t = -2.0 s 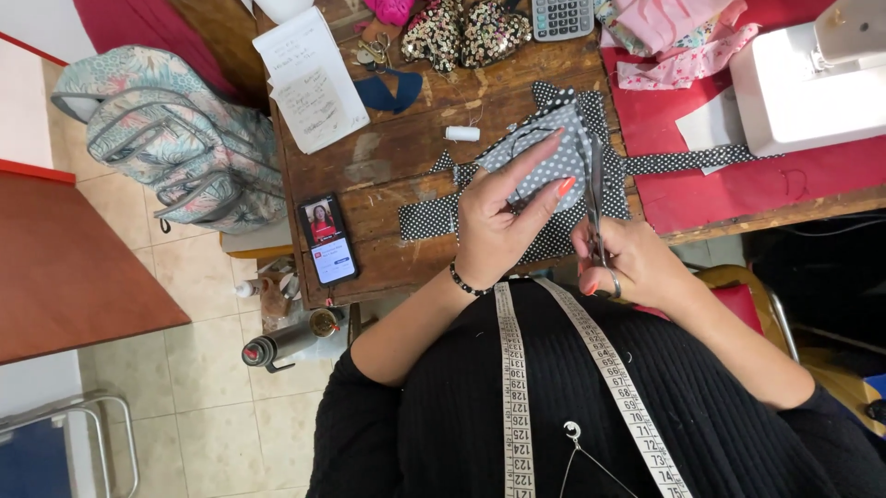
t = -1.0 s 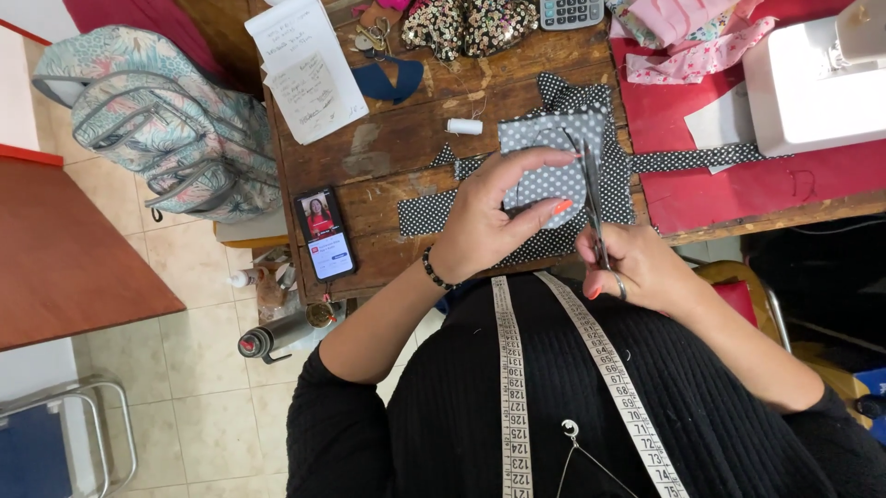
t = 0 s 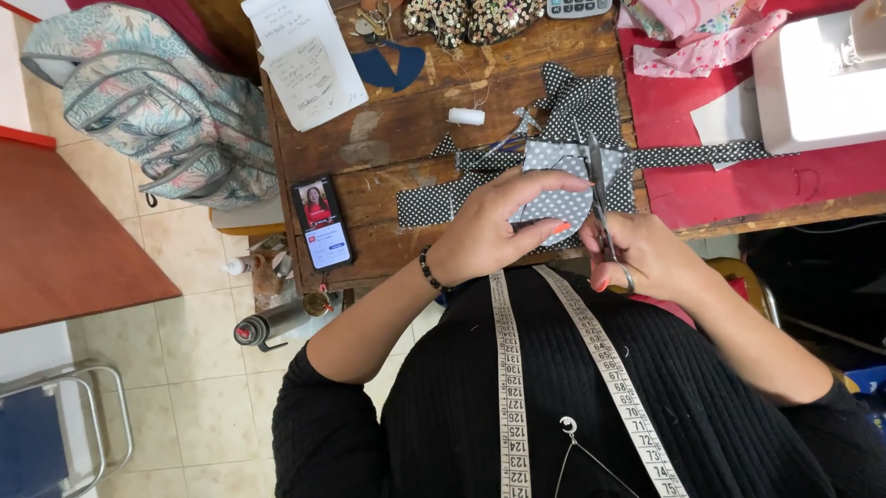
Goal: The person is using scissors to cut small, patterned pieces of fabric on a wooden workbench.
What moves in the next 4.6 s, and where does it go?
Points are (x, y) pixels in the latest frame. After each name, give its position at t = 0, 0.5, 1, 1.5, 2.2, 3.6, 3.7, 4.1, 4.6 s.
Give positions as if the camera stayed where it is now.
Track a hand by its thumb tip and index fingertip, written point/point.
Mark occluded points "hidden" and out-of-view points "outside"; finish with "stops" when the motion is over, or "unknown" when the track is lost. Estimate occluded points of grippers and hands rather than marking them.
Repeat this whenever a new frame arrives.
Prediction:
metal scissors: (599, 201) (594, 203) (674, 150) (670, 169) (658, 177) (661, 159) (660, 162) (576, 214) (570, 202)
grey dotted fabric piece: (565, 191) (556, 192) (559, 202) (549, 232) (557, 252) (537, 173) (533, 166) (529, 148) (521, 144)
left hand: (565, 222)/(587, 179) (559, 223)/(581, 181) (547, 235)/(563, 226) (537, 240)/(545, 247) (558, 252)/(556, 242) (551, 192)/(549, 167) (543, 186)/(542, 163) (539, 169)/(535, 150) (530, 164)/(525, 147)
right hand: (589, 291)/(592, 254) (581, 279)/(595, 258) (578, 209)/(594, 181) (586, 241)/(599, 217) (579, 249)/(599, 237) (575, 189)/(606, 191) (581, 213)/(597, 198) (567, 283)/(563, 251) (561, 273)/(567, 253)

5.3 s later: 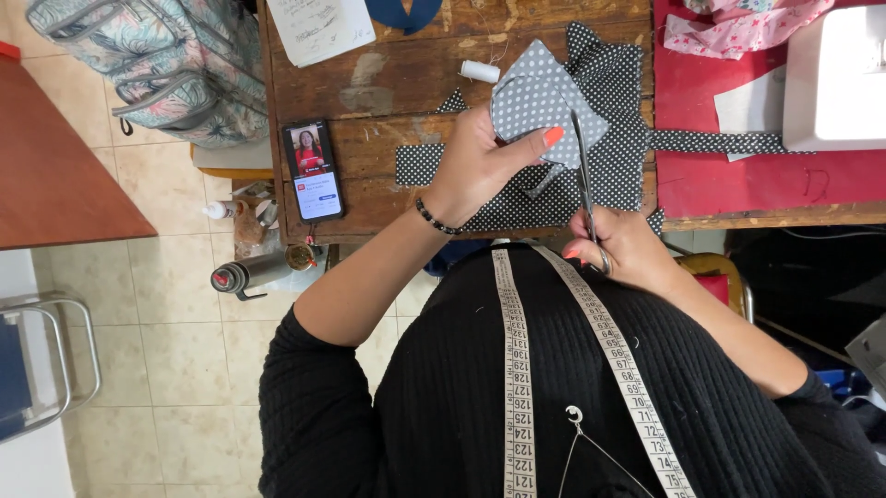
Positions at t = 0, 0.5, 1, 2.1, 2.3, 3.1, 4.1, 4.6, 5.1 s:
metal scissors: (584, 183) (592, 177) (588, 180) (587, 188) (588, 188) (586, 177) (579, 175) (613, 146) (636, 123)
grey dotted fabric piece: (543, 104) (551, 132) (548, 137) (552, 170) (550, 169) (537, 178) (515, 175) (528, 172) (534, 150)
left hand: (553, 131)/(554, 116) (562, 157)/(565, 134) (553, 166)/(559, 138) (550, 152)/(552, 165) (548, 145)/(546, 164) (551, 156)/(536, 174) (547, 166)/(509, 163) (552, 162)/(524, 171) (526, 131)/(533, 141)
right hand: (566, 252)/(583, 241) (573, 257)/(581, 225) (574, 249)/(590, 231) (575, 257)/(590, 235) (576, 256)/(590, 238) (574, 251)/(586, 225) (577, 250)/(590, 226) (585, 211)/(598, 213) (553, 176)/(563, 149)

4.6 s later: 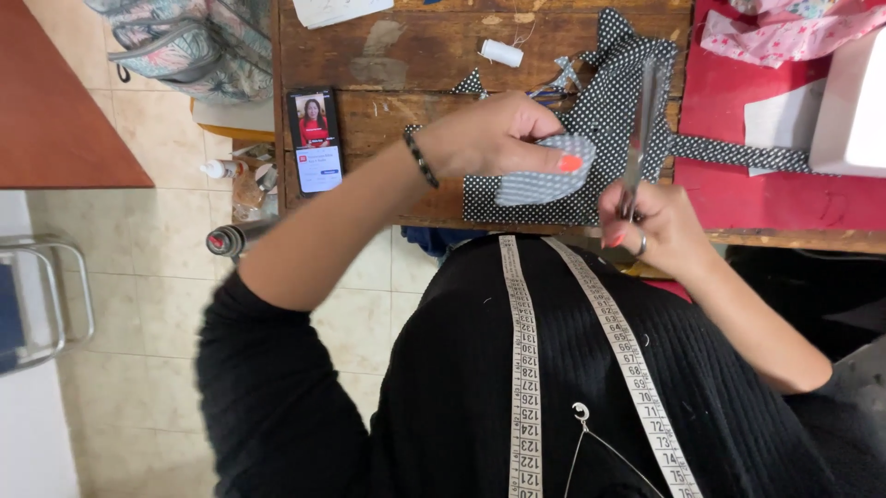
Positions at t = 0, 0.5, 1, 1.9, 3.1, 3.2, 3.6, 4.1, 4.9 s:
metal scissors: (637, 152) (665, 131) (636, 137) (640, 149) (558, 164) (544, 162) (579, 145) (541, 183) (537, 194)
grey dotted fabric piece: (545, 174) (554, 150) (530, 191) (516, 191) (489, 197) (488, 187) (501, 192) (518, 173) (512, 170)
left hand: (572, 167)/(541, 172) (549, 131)/(555, 142) (514, 177)/(508, 135) (504, 183)/(501, 162) (481, 200)/(473, 181) (483, 199)/(466, 169) (501, 190)/(507, 183) (514, 150)/(516, 144) (503, 154)/(506, 149)
right hand: (599, 218)/(611, 221) (571, 179)/(584, 151) (572, 204)/(566, 181) (567, 204)/(574, 180) (516, 199)/(528, 192) (511, 197)/(523, 190) (535, 194)/(541, 182) (524, 256)/(522, 231) (519, 258)/(524, 239)

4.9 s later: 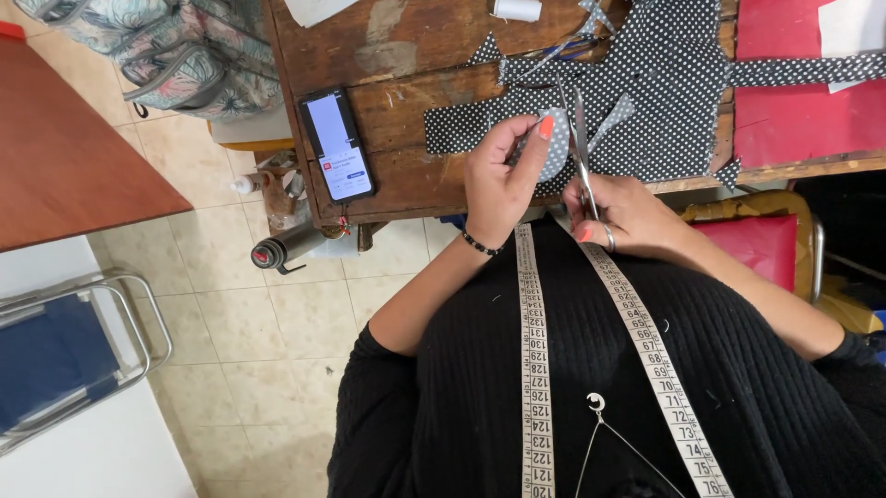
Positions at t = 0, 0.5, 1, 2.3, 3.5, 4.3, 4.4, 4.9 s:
metal scissors: (580, 163) (579, 165) (638, 122) (597, 150) (595, 161) (592, 159) (592, 158) (626, 128)
grey dotted fabric piece: (552, 145) (555, 143) (558, 155) (552, 119) (543, 116) (532, 110) stops
left hand: (540, 130)/(542, 122) (542, 132)/(546, 125) (561, 144)/(563, 134) (550, 118)/(541, 98) (551, 125)/(541, 96) (541, 120)/(534, 100) (540, 121)/(533, 102) (533, 124)/(529, 100)
right hand: (570, 236)/(571, 213) (567, 225)/(577, 211) (585, 194)/(586, 149) (586, 233)/(585, 210) (591, 240)/(591, 217) (582, 230)/(601, 218) (582, 230)/(600, 217) (609, 216)/(596, 203)

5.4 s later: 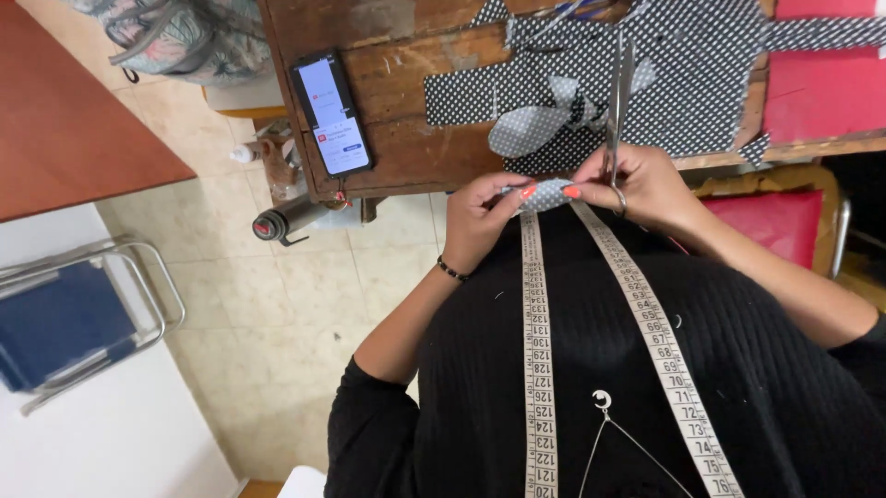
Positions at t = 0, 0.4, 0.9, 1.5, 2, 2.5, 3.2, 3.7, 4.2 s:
metal scissors: (616, 122) (683, 108) (760, 88) (742, 105) (711, 125) (714, 131) (722, 128) (758, 92) (841, 109)
grey dotted fabric piece: (545, 195) (454, 57) (436, 6) stops
grey dotted fabric piece: (526, 130) (526, 130) (526, 130) (538, 132) (474, 77) (432, 9) outside outside outside
large black polka-dot fabric: (640, 83) (640, 83) (682, 64) (668, 79) (634, 91) (631, 88) (636, 90) (668, 81) (715, 82)
left hand: (527, 188)/(525, 174) (443, 69)/(431, 73) (453, 61)/(441, 41) (523, 137)/(516, 122) (467, 84)/(472, 71) outside outside (647, 39)/(623, 1) (644, 185)/(675, 100)
right hand: (567, 194)/(575, 176) (626, 171)/(632, 163) (692, 151)/(704, 142) (678, 151)/(692, 139) (653, 162)/(671, 154) (652, 165)/(672, 156) (663, 165)/(682, 157) (710, 128)/(738, 128) (769, 139)/(784, 145)

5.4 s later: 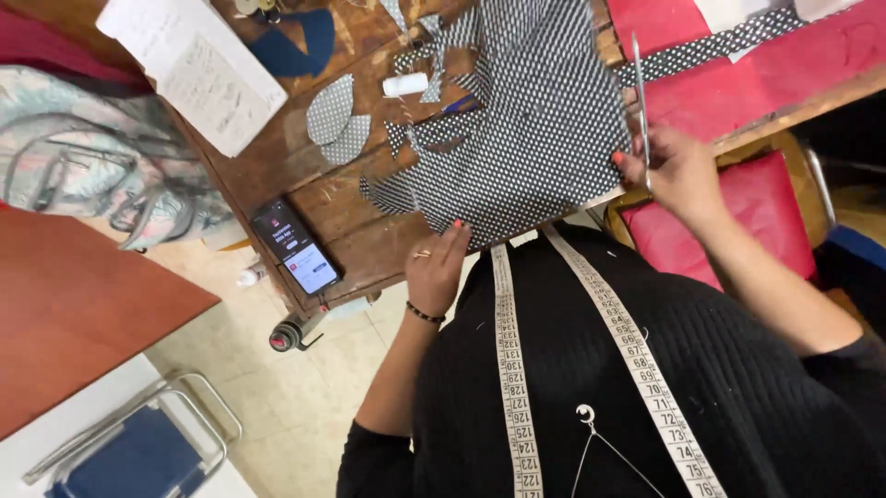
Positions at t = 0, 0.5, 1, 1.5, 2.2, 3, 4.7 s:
metal scissors: (642, 113) (673, 78) hidden hidden hidden hidden hidden
grey dotted fabric piece: (330, 109) (330, 109) (330, 109) (335, 121) (477, 201) (473, 221) (483, 220)
left hand: (457, 238)/(467, 228) (452, 241)/(463, 227) (447, 229)/(432, 215) (338, 144)/(326, 113) (471, 228)/(476, 213) (447, 245)/(431, 231) (470, 230)/(463, 209)
right hand: (617, 159)/(637, 162) (633, 125)/(656, 117) unknown

